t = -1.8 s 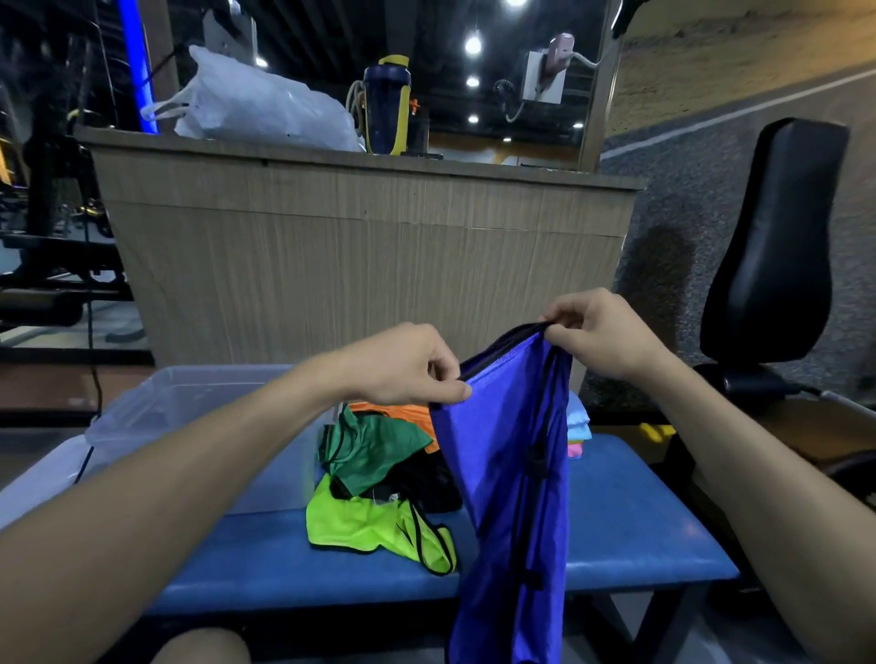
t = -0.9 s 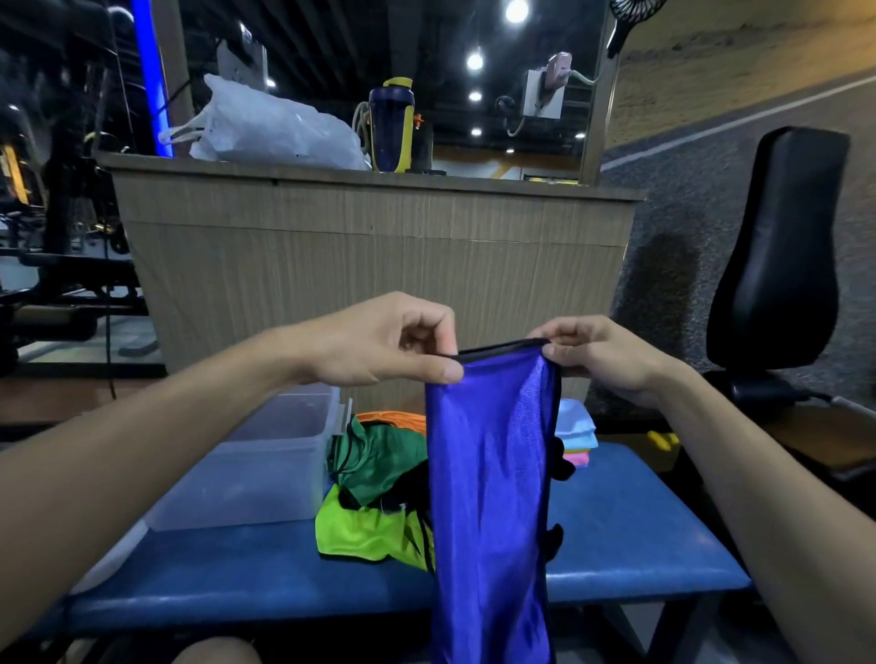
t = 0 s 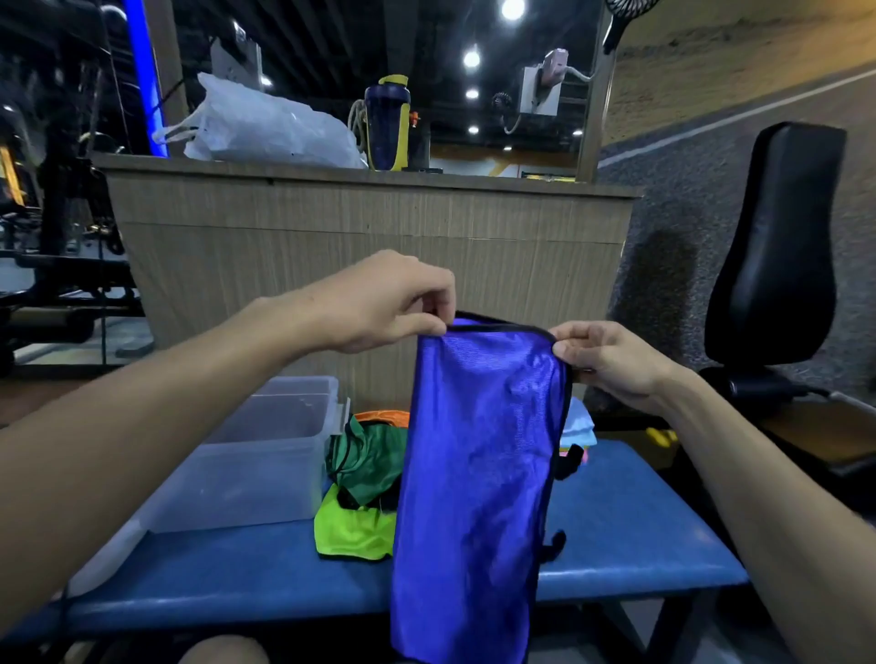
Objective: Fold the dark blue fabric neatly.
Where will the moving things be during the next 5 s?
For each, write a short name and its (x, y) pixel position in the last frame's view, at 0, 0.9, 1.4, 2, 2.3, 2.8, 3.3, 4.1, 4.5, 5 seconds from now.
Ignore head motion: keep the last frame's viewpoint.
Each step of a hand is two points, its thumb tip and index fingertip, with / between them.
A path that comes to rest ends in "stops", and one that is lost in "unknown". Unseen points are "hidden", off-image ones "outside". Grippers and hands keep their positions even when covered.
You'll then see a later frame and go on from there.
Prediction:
dark blue satin vest with black trim: (474, 490) (531, 516) (669, 434) (513, 510) (489, 515) (452, 507) (465, 503) (451, 507) (452, 503) (460, 509)
left hand: (442, 326)/(445, 320) (616, 341)/(590, 362) (555, 320)/(547, 345) (326, 488)/(325, 489) (398, 481)/(400, 476) (533, 523)/(533, 520) (539, 523)/(530, 520) (541, 513)/(528, 517) (545, 515)/(537, 518) (595, 540)/(583, 536)
right hand: (553, 351)/(541, 348) (644, 403)/(644, 409) (594, 298)/(588, 299) (368, 444)/(363, 439) (435, 441)/(425, 433) (652, 509)/(663, 526) (630, 478)/(648, 501) (639, 527)/(670, 548) (650, 483)/(657, 496) (642, 500)/(660, 516)

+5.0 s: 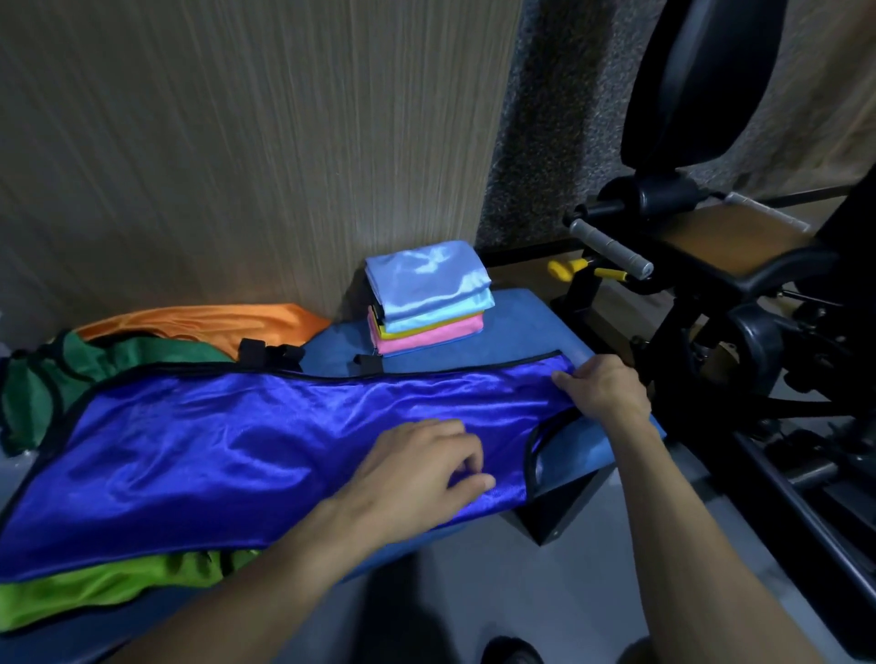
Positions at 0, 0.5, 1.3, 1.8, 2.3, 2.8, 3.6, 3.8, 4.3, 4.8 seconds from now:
dark blue satin vest with black trim: (294, 452) (303, 452) (294, 456) (323, 445) (428, 453) (411, 461) (329, 474) (328, 463) (328, 462) (351, 465)
left hand: (496, 474)/(479, 461) (546, 493)/(534, 468) (476, 430)/(474, 407) (455, 461)/(456, 401) (487, 445)/(492, 398) (384, 424)/(384, 426) (234, 363)/(237, 375) (257, 394)/(237, 366) (228, 377)/(230, 357) (292, 385)/(289, 350)
right hand: (552, 371)/(573, 386) (564, 356)/(574, 369) (551, 371)/(584, 372) (580, 354)/(585, 367) (653, 321)/(649, 328) (439, 293)/(441, 303) (237, 409)/(220, 409) (325, 397)/(310, 391) (350, 519)/(362, 484) (465, 415)/(474, 406)

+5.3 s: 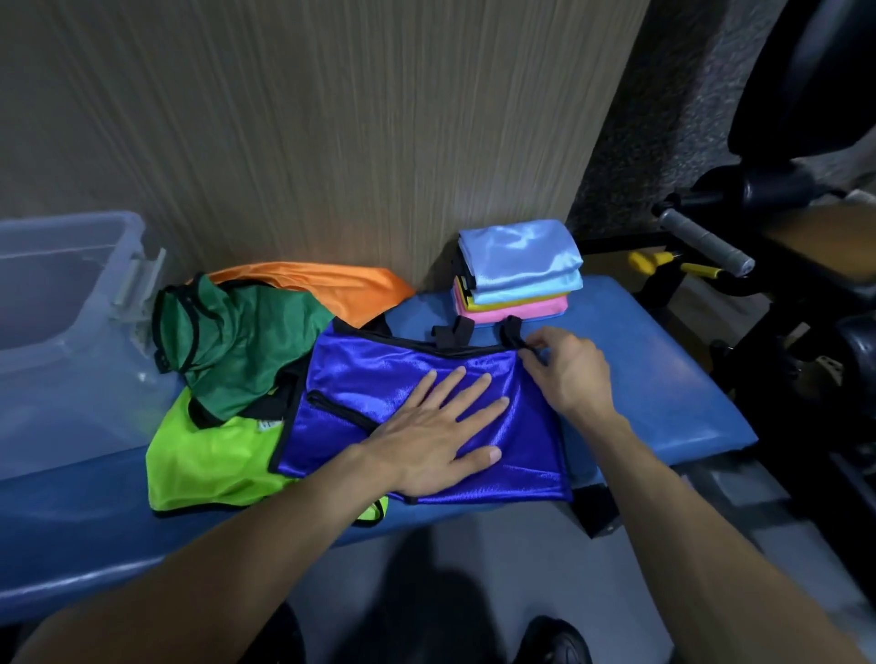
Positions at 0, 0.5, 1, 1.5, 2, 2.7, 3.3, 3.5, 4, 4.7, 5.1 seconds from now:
dark blue satin vest with black trim: (427, 418) (427, 418) (429, 416) (441, 422) (438, 421) (439, 420) (433, 417) (461, 414) (536, 424) (542, 425) (543, 420)
left hand: (497, 450)/(507, 396) (472, 408)/(471, 368) (459, 403)/(447, 348) (447, 377)/(428, 337) (446, 377)/(431, 338) (444, 376)/(440, 335) (469, 387)/(448, 348) (513, 411)/(483, 355) (515, 391)/(508, 353) (558, 401)/(547, 353) (581, 437)/(560, 364)
right hand: (525, 350)/(527, 347) (538, 343)/(538, 360) (496, 339)/(534, 370) (452, 323)/(469, 342) (448, 316)/(453, 319) (460, 322)/(456, 316) (510, 356)/(526, 382) (549, 344)/(567, 344) (631, 373)/(639, 388) (620, 391)/(625, 388) (633, 403)/(616, 382)

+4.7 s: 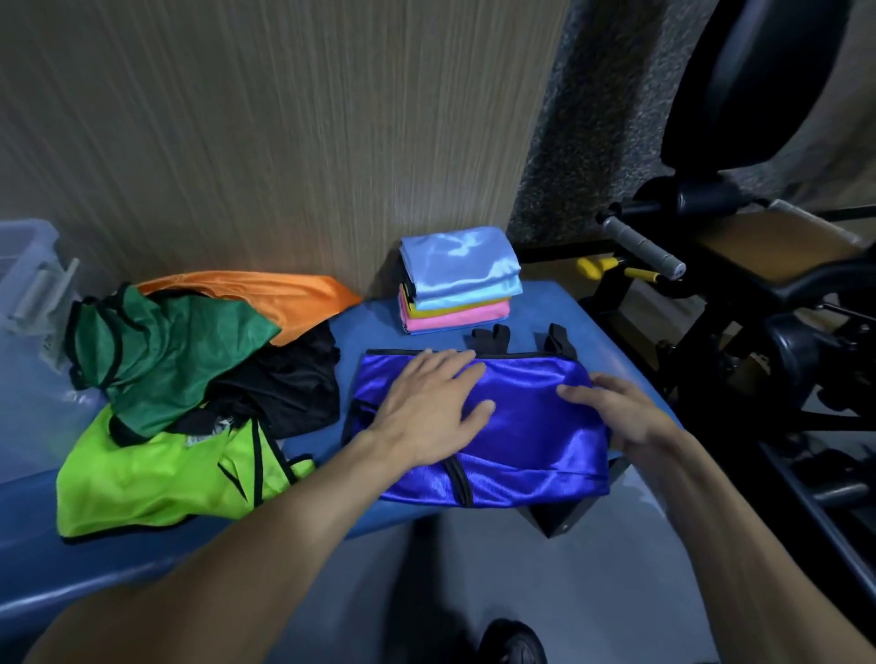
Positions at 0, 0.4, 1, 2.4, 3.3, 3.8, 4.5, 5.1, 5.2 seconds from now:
dark blue satin vest with black trim: (482, 427) (482, 423) (407, 425) (401, 394) (432, 391) (421, 393) stops
left hand: (493, 403)/(484, 356) (516, 437)/(499, 366) (365, 337)/(379, 361) (379, 445)/(391, 396) (393, 354)/(394, 355) (474, 464)/(494, 424) (465, 458)/(488, 416) (462, 446)/(481, 433) (457, 448)/(479, 433)
right hand: (555, 391)/(562, 388) (564, 402)/(549, 382) (360, 396)/(363, 370) (444, 401)/(454, 423) (458, 376)/(479, 339) (466, 485)/(502, 475) (473, 491)/(497, 518) (478, 480)/(495, 482) (482, 464)/(497, 468)

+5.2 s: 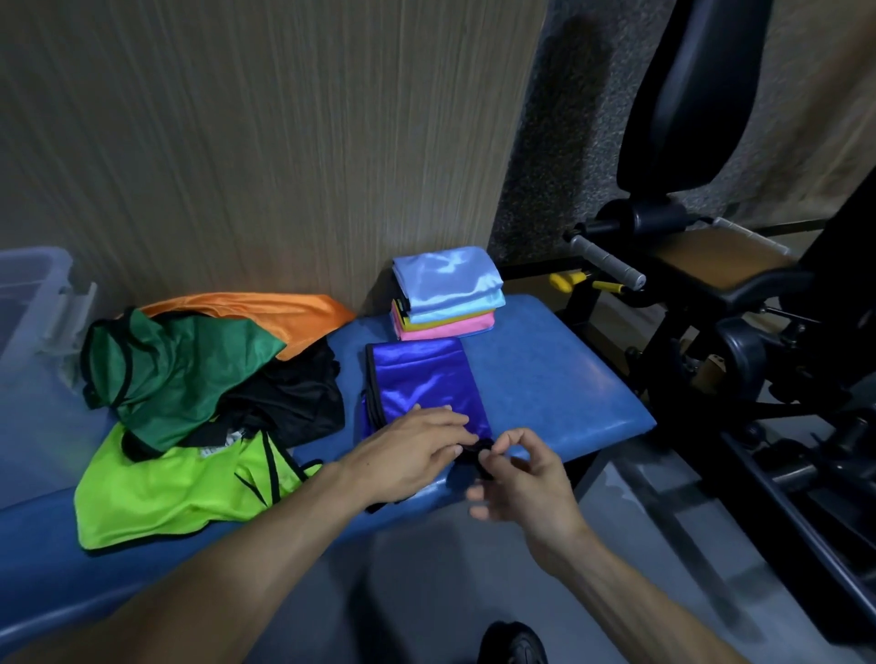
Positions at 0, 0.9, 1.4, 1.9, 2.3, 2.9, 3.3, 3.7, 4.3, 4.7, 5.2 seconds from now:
dark blue satin vest with black trim: (424, 394) (423, 401) (421, 399) (422, 400) (420, 397) (418, 402) (418, 397) (427, 399) (435, 414) (434, 413) (428, 412)
left hand: (457, 444)/(475, 430) (400, 422)/(389, 426) (399, 488)/(400, 461) (402, 481)/(412, 464) (410, 482)/(413, 474) (397, 417)/(395, 414) (411, 441)/(402, 424) (397, 438)/(386, 436) (403, 376)/(376, 419) (406, 385)/(377, 384) (395, 373)/(400, 381)
right hand: (482, 455)/(495, 456) (467, 439)/(465, 435) (467, 434)/(466, 443) (468, 435)/(469, 447) (455, 460)/(442, 425) (462, 467)/(433, 427) (479, 461)/(446, 425) (479, 443)/(457, 418) (473, 384)/(470, 392) stops

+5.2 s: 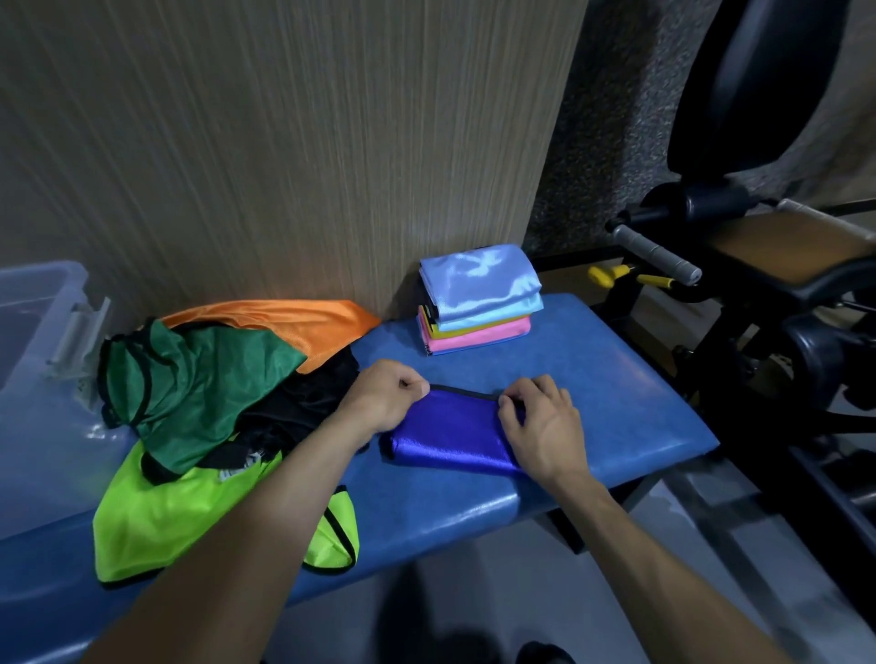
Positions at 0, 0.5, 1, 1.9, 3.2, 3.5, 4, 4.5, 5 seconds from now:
dark blue satin vest with black trim: (458, 430) (459, 426) (476, 433) (501, 367) (470, 375) (473, 373) (487, 364) (476, 367) (485, 368)
left hand: (422, 386)/(428, 396) (422, 372)/(437, 370) (444, 408)/(452, 378) (479, 367)/(471, 345) (269, 420)/(276, 396) (421, 427)/(429, 383) (468, 392)/(457, 374) (470, 388)/(460, 347) (195, 395)/(199, 379)
right hand: (506, 398)/(509, 406) (503, 390)/(515, 411) (501, 386)/(534, 392) (524, 319)/(536, 341) (476, 367)/(485, 356) (482, 363)/(490, 351) (521, 347)/(524, 333) (497, 348)/(499, 341) (286, 445)/(271, 380)

